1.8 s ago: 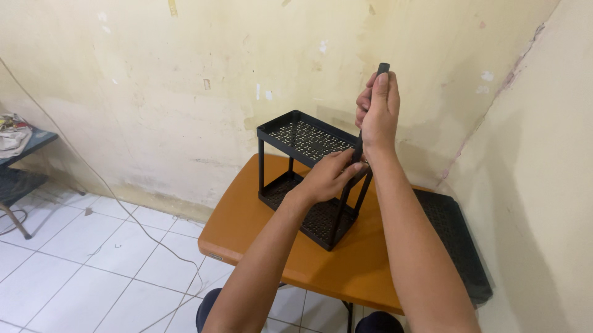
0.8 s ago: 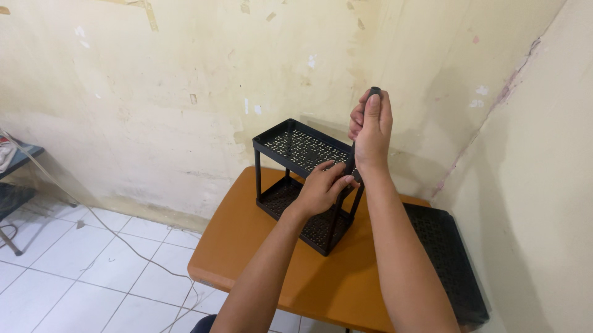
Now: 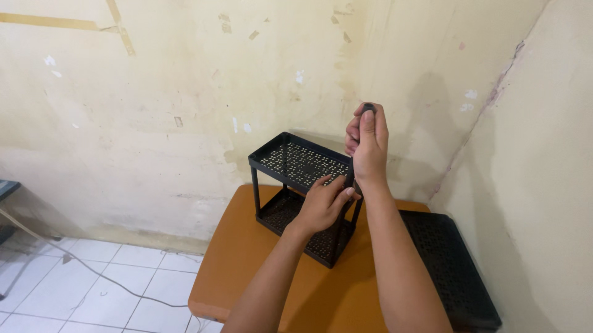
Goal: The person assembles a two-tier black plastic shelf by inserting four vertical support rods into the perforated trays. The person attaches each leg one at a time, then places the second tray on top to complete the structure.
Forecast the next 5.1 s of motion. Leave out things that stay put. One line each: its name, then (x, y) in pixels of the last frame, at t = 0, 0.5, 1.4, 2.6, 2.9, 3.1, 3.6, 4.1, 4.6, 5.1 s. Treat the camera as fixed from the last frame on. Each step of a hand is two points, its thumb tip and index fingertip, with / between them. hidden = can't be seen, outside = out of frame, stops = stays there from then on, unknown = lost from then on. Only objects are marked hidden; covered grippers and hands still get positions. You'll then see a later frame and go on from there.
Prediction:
right hand: (371, 109)/(355, 115) (365, 121)/(351, 127) (362, 137)/(346, 149) (364, 126)/(349, 134) (368, 117)/(352, 123) (372, 117)/(357, 125) (372, 114)/(356, 110) (372, 114)/(355, 115) (370, 134)/(352, 150) (362, 143)/(345, 152)

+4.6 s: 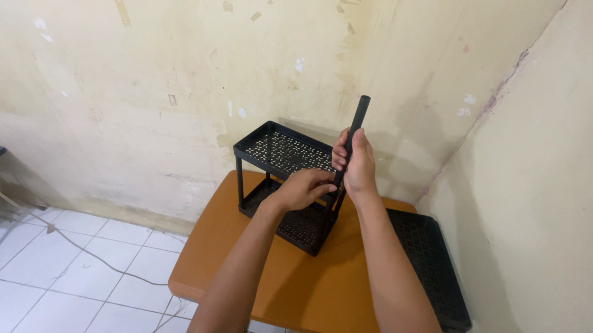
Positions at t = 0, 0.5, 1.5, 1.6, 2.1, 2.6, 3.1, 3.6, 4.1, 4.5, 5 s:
left hand: (334, 189)/(332, 183) (332, 186)/(334, 181) (333, 186)/(335, 183) (335, 186)/(334, 182) (334, 185)/(330, 186) (334, 187)/(327, 188) (331, 189)/(332, 187) (342, 169)/(353, 169) (343, 172)/(350, 176) (341, 168)/(347, 177) (336, 174)/(340, 178)
right hand: (363, 127)/(343, 142) (353, 136)/(336, 143) (363, 116)/(347, 121) (364, 119)/(348, 124) (358, 131)/(342, 140) (358, 134)/(340, 145) (356, 140)/(340, 153) (373, 108)/(350, 109) (367, 106)/(348, 114) (362, 117)/(349, 123) (352, 126)/(342, 129)

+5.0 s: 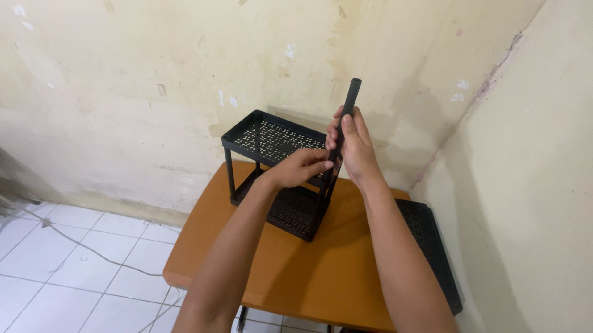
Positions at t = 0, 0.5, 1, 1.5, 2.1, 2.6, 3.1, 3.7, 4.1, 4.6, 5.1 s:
left hand: (332, 164)/(335, 168) (333, 172)/(331, 175) (330, 178)/(333, 172) (333, 165)/(344, 157) (336, 166)/(341, 172) (335, 164)/(342, 172) (333, 167)/(339, 172) (334, 171)/(338, 173) (333, 173)/(338, 172) (332, 173)/(342, 167) (334, 172)/(340, 175)
right hand: (347, 115)/(337, 118) (346, 119)/(336, 126) (347, 125)/(337, 133) (362, 99)/(341, 99) (363, 92)/(345, 100) (362, 94)/(346, 100) (356, 99)/(338, 116) (358, 105)/(339, 120) (356, 117)/(338, 136) (358, 103)/(341, 107) (367, 85)/(348, 96)

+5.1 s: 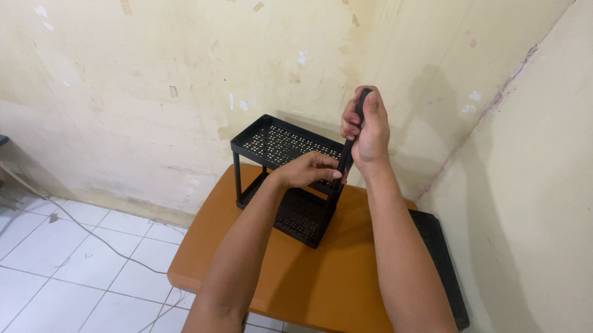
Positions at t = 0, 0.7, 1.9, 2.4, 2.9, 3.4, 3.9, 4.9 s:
black two-tier plastic shelf: (285, 177) (285, 177) (286, 175) (284, 174) (285, 175) (288, 176) (291, 178) (312, 190)
black support rod: (352, 135) (351, 135) (353, 132) (355, 129) (363, 125) (364, 122) (372, 124) (400, 121)
left hand: (340, 176)/(345, 179) (338, 180)/(341, 181) (337, 178)/(344, 174) (341, 174)/(341, 172) (348, 174)/(342, 169) (264, 154)/(263, 154) (253, 160)/(249, 162) (305, 202)/(301, 202)
right hand: (376, 91)/(357, 101) (371, 109)/(349, 127) (364, 125)/(346, 142) (355, 125)/(344, 135) (350, 130)/(349, 129) (341, 160)/(344, 161) (344, 167)/(350, 167) (372, 162)/(376, 156)

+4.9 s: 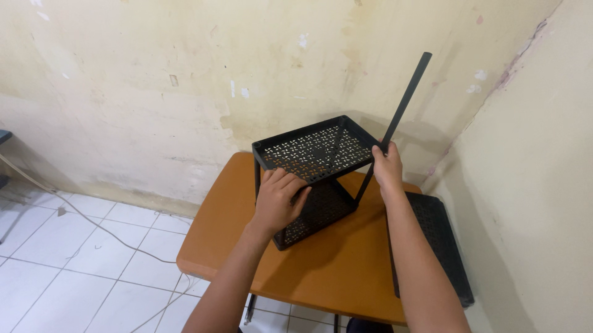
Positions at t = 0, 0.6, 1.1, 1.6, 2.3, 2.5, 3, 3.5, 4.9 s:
black support rod: hidden hidden (411, 238) (411, 238) (424, 233) (441, 221) (419, 159) (338, 124) (316, 136)
left hand: (307, 187)/(304, 187) (320, 188)/(316, 186) (380, 243)/(385, 233) (408, 265)/(411, 255) (408, 264)/(410, 254) (410, 247)/(412, 239) (386, 187)/(392, 179) (306, 172)/(310, 166) (304, 190)/(303, 188)
right hand: (375, 145)/(380, 139) (392, 193)/(391, 185) (432, 237)/(428, 230) (418, 259)/(421, 251) (420, 259)/(430, 251) (430, 240)/(429, 236) (399, 189)/(402, 178) (321, 162)/(322, 149) (330, 88)/(312, 81)

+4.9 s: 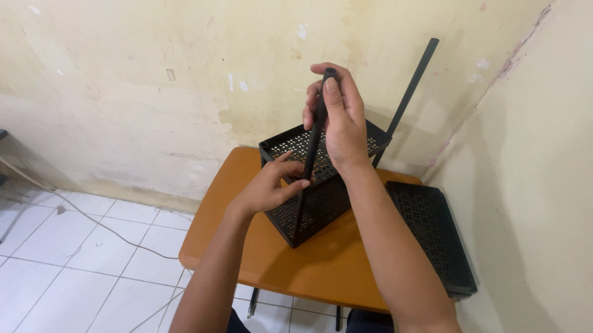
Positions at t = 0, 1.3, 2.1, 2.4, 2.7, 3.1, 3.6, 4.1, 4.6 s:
black support rod: (318, 128) (327, 132) (327, 132) (329, 134) (329, 134) (325, 132) (329, 133) (332, 134) (328, 130)
left hand: (305, 183)/(305, 181) (317, 173)/(326, 174) (319, 153)/(333, 146) (320, 156)/(335, 162) (323, 159)/(331, 167) (314, 130)/(333, 153) (318, 135)/(326, 161) (325, 199)/(311, 176) (325, 191)/(310, 184)
right hand: (331, 78)/(312, 71) (349, 72)/(329, 80) (351, 75)/(324, 87) (359, 75)/(335, 97) (358, 76)/(334, 100) (343, 79)/(324, 77) (355, 72)/(333, 88) (351, 80)/(333, 91) (347, 94)/(326, 116)

